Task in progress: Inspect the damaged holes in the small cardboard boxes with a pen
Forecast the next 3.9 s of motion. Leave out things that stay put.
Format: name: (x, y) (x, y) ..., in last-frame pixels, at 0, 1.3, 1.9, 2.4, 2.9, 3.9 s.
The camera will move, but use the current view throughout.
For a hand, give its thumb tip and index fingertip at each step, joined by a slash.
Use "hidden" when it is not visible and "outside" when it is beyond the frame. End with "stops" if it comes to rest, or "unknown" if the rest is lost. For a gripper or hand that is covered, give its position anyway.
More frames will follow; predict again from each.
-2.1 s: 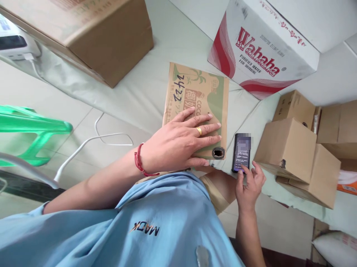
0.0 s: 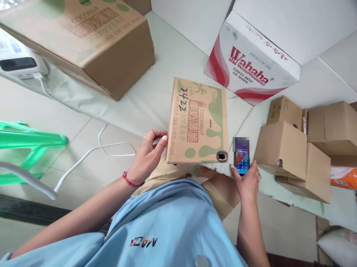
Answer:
small coconut-print box marked 2422: (198, 122) (198, 122) (198, 122) (198, 122) (199, 123) (186, 60)
black smartphone: (242, 157) (229, 180) (228, 180) (230, 177) (239, 176) (238, 162)
left hand: (168, 136)/(167, 136) (166, 140)/(166, 139) (167, 144)/(163, 145) (164, 144)/(172, 146) (178, 151)/(176, 137) (171, 70)/(168, 75)
right hand: (231, 163)/(253, 160) (211, 185)/(236, 174) (211, 184)/(236, 174) (211, 183)/(237, 172) (220, 179)/(246, 171) (228, 166)/(243, 163)

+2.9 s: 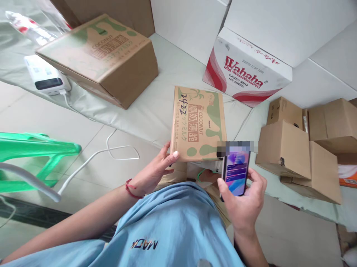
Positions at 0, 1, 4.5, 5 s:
small coconut-print box marked 2422: (197, 124) (184, 71) (175, 39) (175, 39)
black smartphone: (236, 170) (240, 160) (250, 166) (250, 166)
plain cardboard box with a corner hole: (283, 150) (283, 150) (280, 149) (288, 144)
left hand: (179, 150)/(178, 139) (172, 80)/(170, 84) (215, 136)/(216, 134) (281, 142)/(283, 132)
right hand: (220, 177)/(246, 168) (230, 167)/(245, 164) (291, 164)/(286, 163) (296, 167)/(293, 156)

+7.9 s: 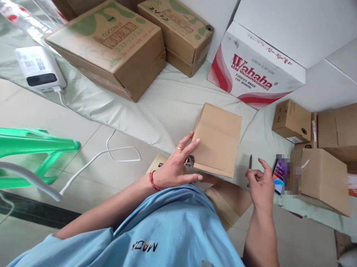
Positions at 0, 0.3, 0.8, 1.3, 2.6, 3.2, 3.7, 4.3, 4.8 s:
plain cardboard box with a corner hole: (215, 141) (216, 140) (218, 140) (224, 140) (275, 169) (205, 149) (221, 165) (203, 157) (216, 157)
black pen: (250, 166) (272, 173) (251, 156) hidden hidden (262, 158) stops
left hand: (201, 179)/(200, 139) (202, 172)/(196, 135) (196, 167)/(197, 143) (198, 171)/(203, 145) (219, 194)/(224, 182) (157, 141)/(189, 138) (181, 172)/(189, 157) (163, 131)/(182, 136) (173, 145)/(176, 128)
right hand: (248, 169)/(253, 161) (271, 179)/(272, 167) (243, 159)/(243, 151) (245, 160)/(240, 153) unknown

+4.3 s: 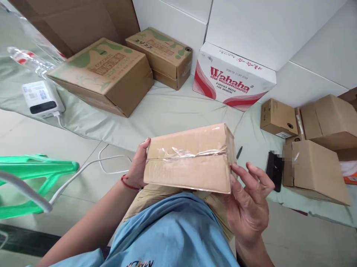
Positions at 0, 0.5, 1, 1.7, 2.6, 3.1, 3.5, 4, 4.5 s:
plain cardboard box with a corner hole: (190, 159) (201, 157) (210, 167) (201, 147) stops
black pen: (239, 154) (239, 154) (239, 154) (239, 154) (263, 164) (289, 171) (289, 156) (263, 170) (259, 167)
left hand: (152, 140)/(171, 143) (160, 151)/(164, 136) (165, 159)/(170, 144) (162, 162)/(161, 166) (211, 174)/(225, 161) stops
right hand: (229, 183)/(232, 179) (240, 190)/(237, 174) (245, 177)/(249, 169) (244, 152)/(243, 152) (255, 164)/(252, 162) (273, 171)/(267, 172) (258, 179)/(254, 178) (237, 175)/(234, 171) (239, 170)/(235, 170)

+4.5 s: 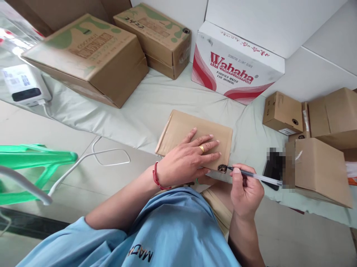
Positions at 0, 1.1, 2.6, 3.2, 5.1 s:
plain cardboard box with a corner hole: (195, 142) (195, 142) (195, 142) (195, 142) (187, 133)
black pen: (254, 176) (247, 182) (254, 185) (254, 187) (241, 153)
left hand: (208, 170)/(219, 157) (208, 170)/(219, 158) (208, 169)/(219, 157) (209, 170)/(219, 158) (155, 140)/(166, 132)
right hand: (235, 168)/(231, 167) (229, 174)/(227, 171) (234, 174)/(231, 172) (233, 175)/(231, 174) unknown

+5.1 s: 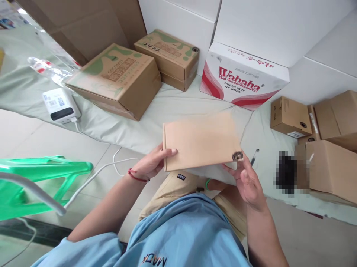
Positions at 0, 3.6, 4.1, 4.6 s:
plain cardboard box with a corner hole: (202, 141) (184, 53) stops
plain taped cardboard box: (336, 119) (348, 116) hidden hidden
left hand: (177, 149)/(183, 141) (200, 124)/(197, 118) stops

